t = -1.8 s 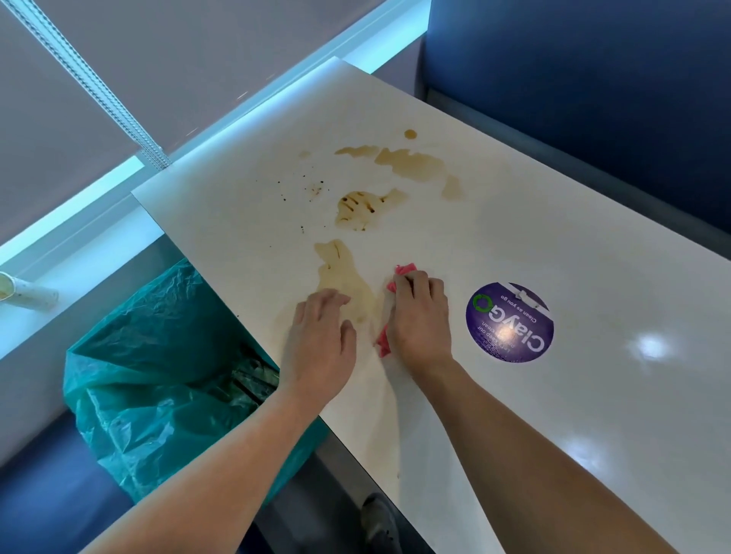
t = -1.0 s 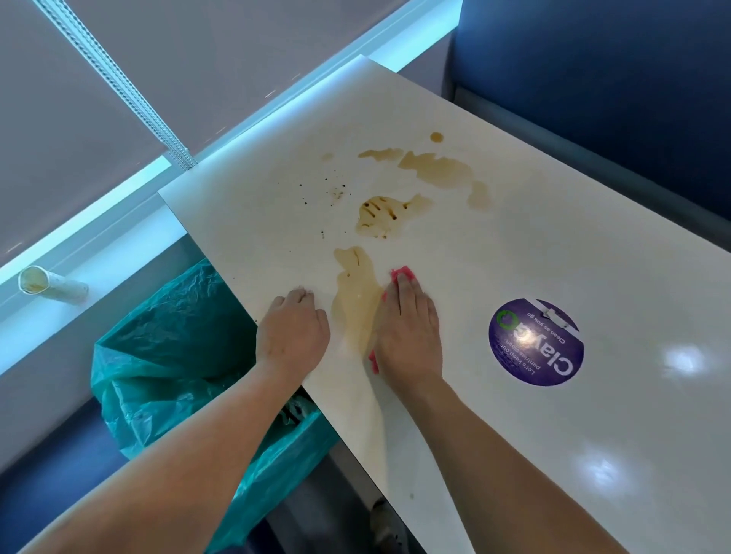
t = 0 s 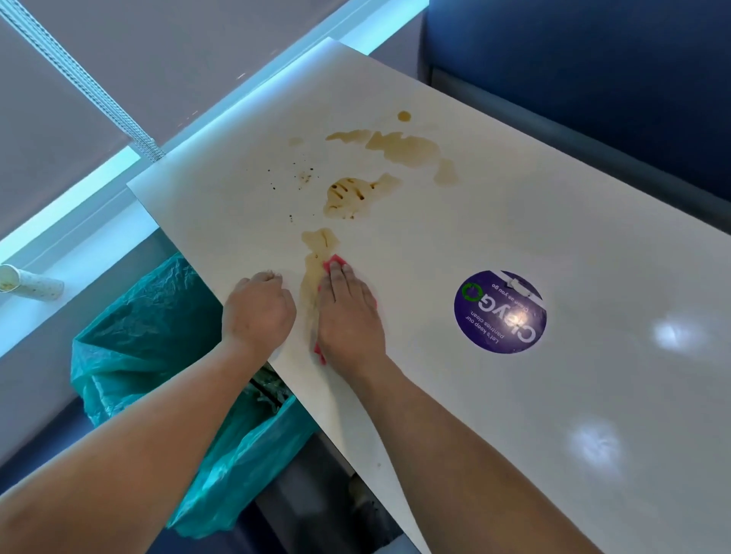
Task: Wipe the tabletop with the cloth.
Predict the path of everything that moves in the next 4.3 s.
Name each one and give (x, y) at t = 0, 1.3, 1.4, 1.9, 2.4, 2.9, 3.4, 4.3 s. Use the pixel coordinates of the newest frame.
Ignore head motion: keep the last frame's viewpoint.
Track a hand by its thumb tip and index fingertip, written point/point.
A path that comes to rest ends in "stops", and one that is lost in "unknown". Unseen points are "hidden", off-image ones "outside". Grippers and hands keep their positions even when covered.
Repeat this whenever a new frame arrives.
pink cleaning cloth: (335, 308) (348, 282) (354, 275) (340, 283) (304, 252) (316, 250) (341, 251) (289, 310)
left hand: (274, 294)/(273, 290) (341, 266)/(333, 233) (371, 274)/(363, 238) (352, 296)/(351, 263) (317, 254)/(297, 231) (328, 253)/(317, 230) (351, 259)/(346, 231) (302, 320)/(291, 285)
right hand: (329, 316)/(332, 268) (391, 235)/(399, 221) (410, 228)/(419, 213) (406, 243)/(411, 221) (410, 245)/(411, 219) (409, 243)/(411, 219) (406, 235)/(408, 220) (388, 279)/(388, 256)

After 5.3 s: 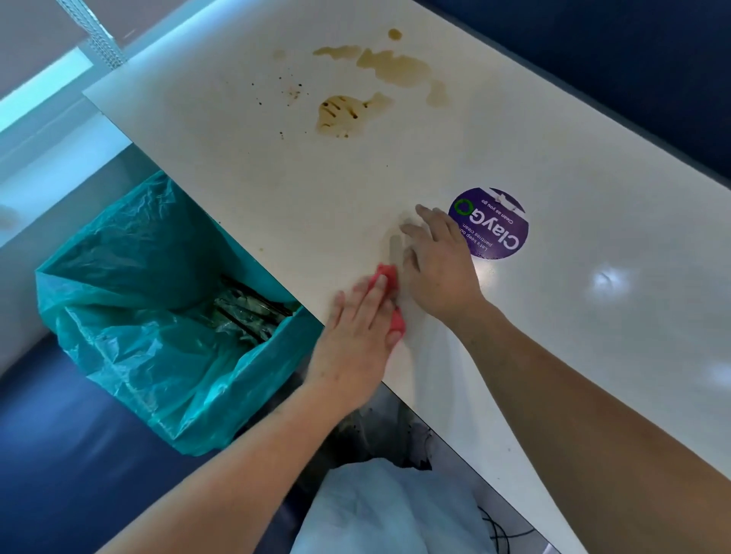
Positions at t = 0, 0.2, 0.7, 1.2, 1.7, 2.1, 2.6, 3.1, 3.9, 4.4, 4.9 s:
pink cleaning cloth: (384, 304) (321, 268) (276, 256) (240, 224) (268, 169) (283, 185) (285, 175) (274, 153) (285, 174) (282, 187) (305, 212)
left hand: (395, 328)/(387, 288) (337, 284)/(326, 246) (237, 229)/(234, 214) (205, 188)/(204, 177) (265, 148)/(280, 156) (243, 139)/(249, 144) (257, 146)/(258, 133) (209, 110)/(208, 93) (249, 144)/(258, 153) (256, 145)/(272, 154) (260, 174)/(247, 171)
right hand: (416, 253)/(409, 230) (412, 257)/(407, 231) (264, 258)/(287, 218) (239, 244)/(244, 214) (266, 146)/(280, 142) (277, 162)/(298, 164) (296, 190)/(316, 178) (310, 163)/(323, 159) (303, 122)/(299, 136) (301, 147)/(303, 128) (318, 181)/(323, 151)

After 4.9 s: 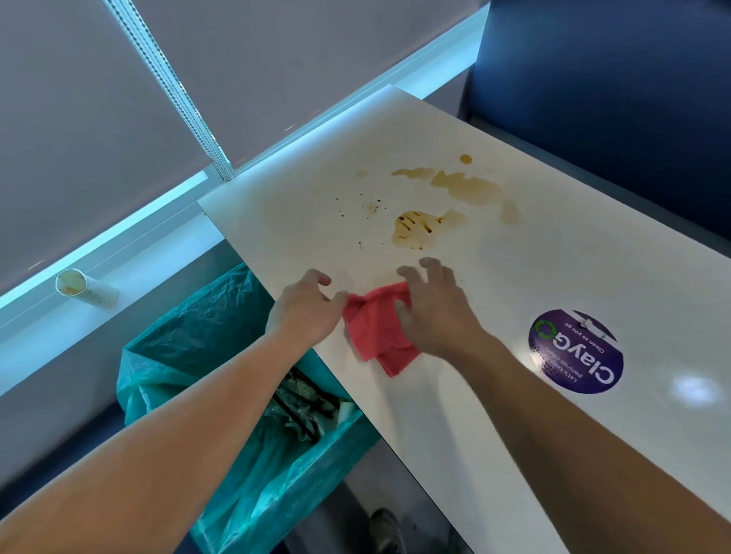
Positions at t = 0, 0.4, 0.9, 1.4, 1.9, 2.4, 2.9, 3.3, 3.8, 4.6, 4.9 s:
pink cleaning cloth: (382, 326) (373, 307) (351, 288) (320, 308) (329, 295) (366, 268) (307, 295) (348, 258) (352, 265) (331, 257) (287, 342)
left hand: (343, 288)/(330, 282) (302, 288)/(302, 282) (287, 273)/(289, 295) (274, 265)/(276, 268) (273, 271)/(272, 260) (267, 270)/(270, 254) (282, 268)/(279, 271) (269, 275)/(279, 255) (270, 272)/(278, 256) (272, 260)/(270, 279) (265, 260)/(270, 266)
right hand: (397, 298)/(402, 268) (340, 311)/(351, 278) (318, 298)/(329, 269) (297, 325)/(300, 297) (301, 310)/(305, 286) (356, 269)/(363, 241) (298, 302)/(291, 281) (343, 264)/(337, 238) (347, 275)/(342, 245) (315, 265)/(315, 241) (283, 357)/(263, 327)

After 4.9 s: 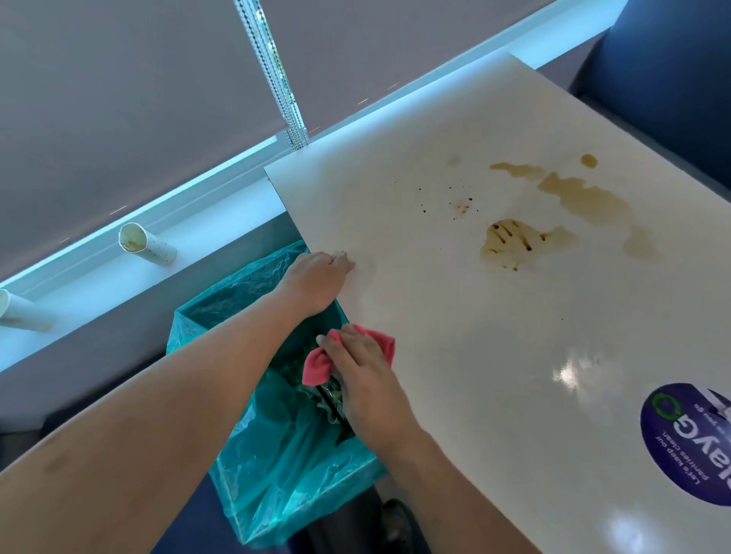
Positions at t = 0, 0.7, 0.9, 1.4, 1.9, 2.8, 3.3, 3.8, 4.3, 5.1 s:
pink cleaning cloth: (348, 355) (486, 283) (636, 237) (674, 253) (627, 295) (687, 257) (677, 241) (682, 251) (690, 249) (673, 223)
left hand: (335, 255)/(337, 258) (355, 254)/(356, 268) (422, 258)/(408, 227) (454, 256)/(406, 208) (455, 253)/(407, 207) (479, 157)/(451, 152) (471, 174)/(453, 162) (501, 197)/(466, 168) (500, 198)/(462, 164) (501, 198)/(454, 163)
right hand: (342, 370)/(326, 334) (491, 289)/(489, 255) (631, 247)/(691, 211) (627, 232)/(700, 223) (601, 284)/(646, 265) (665, 232)/(724, 234) (659, 228)/(694, 208) (648, 231)/(684, 209) (657, 235)/(672, 217) (640, 211)/(640, 192)

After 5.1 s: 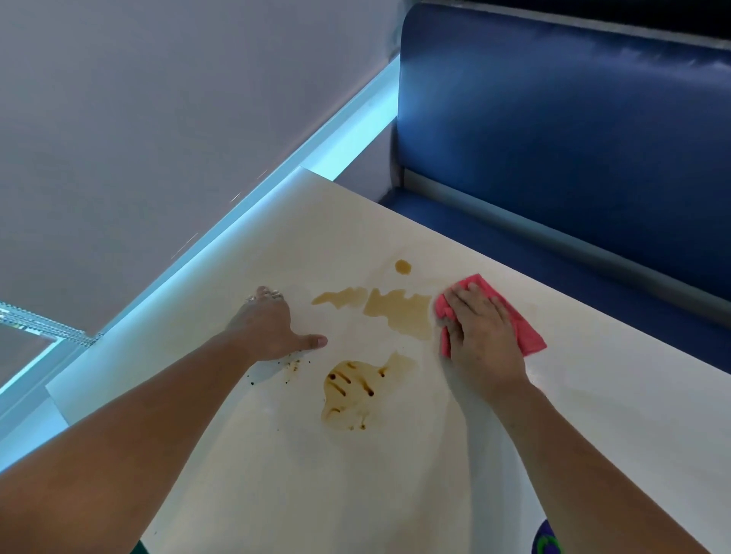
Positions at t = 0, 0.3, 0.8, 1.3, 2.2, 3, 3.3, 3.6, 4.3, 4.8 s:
pink cleaning cloth: (487, 319) (485, 312) (525, 311) (538, 321) (431, 259) (445, 292) (428, 276) (446, 309) (433, 297) (420, 294)
left hand: (327, 340)/(277, 305) (326, 339)/(276, 307) (327, 338)/(279, 313) (327, 338)/(278, 320) (327, 339)/(278, 317) (327, 340)/(275, 308) (326, 339)/(277, 313) (327, 339)/(279, 325) (327, 340)/(278, 330) (329, 340)/(278, 332)
right hand: (455, 317)/(451, 292) (454, 309)/(447, 284) (497, 303)/(500, 278) (512, 310)/(522, 287) (403, 255)/(400, 237) (417, 292)/(406, 275) (401, 276)/(392, 258) (420, 309)/(409, 288) (405, 299)/(400, 274) (391, 292)/(384, 271)

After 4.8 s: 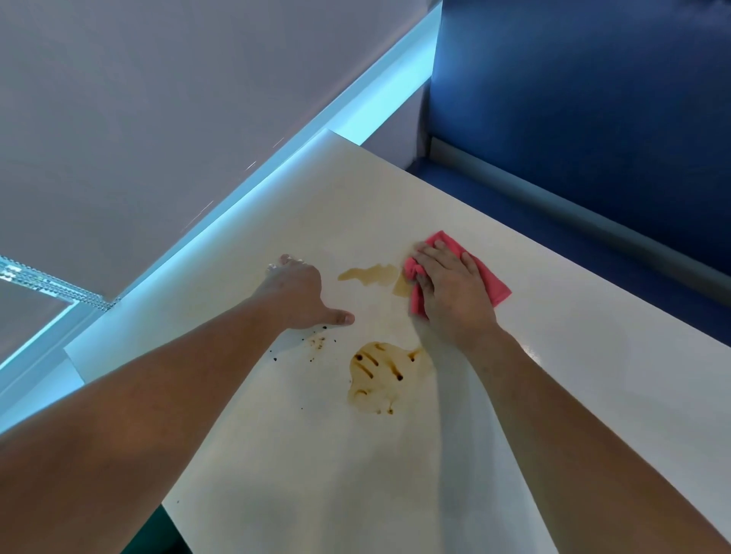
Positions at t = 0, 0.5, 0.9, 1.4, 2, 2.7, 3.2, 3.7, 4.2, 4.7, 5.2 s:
pink cleaning cloth: (455, 275) (447, 263) (441, 244) (433, 241) (427, 274) (453, 242) (420, 251) (406, 262) (416, 268) (402, 277) (387, 272)
left hand: (355, 319)/(302, 307) (353, 319)/(300, 303) (354, 317)/(300, 303) (351, 318)/(298, 290) (352, 317)/(297, 299) (353, 317)/(300, 296) (355, 316)/(300, 303) (353, 317)/(297, 290) (354, 317)/(297, 289) (354, 316)/(297, 285) (354, 317)/(300, 295)
right hand: (424, 272)/(416, 249) (420, 257)/(414, 237) (408, 247)/(415, 213) (402, 244)/(404, 210) (396, 277)/(389, 247) (417, 239)/(424, 221) (380, 256)/(375, 242) (376, 278)/(359, 273) (390, 288)/(371, 286) (375, 298)/(358, 296) (357, 289)/(339, 285)

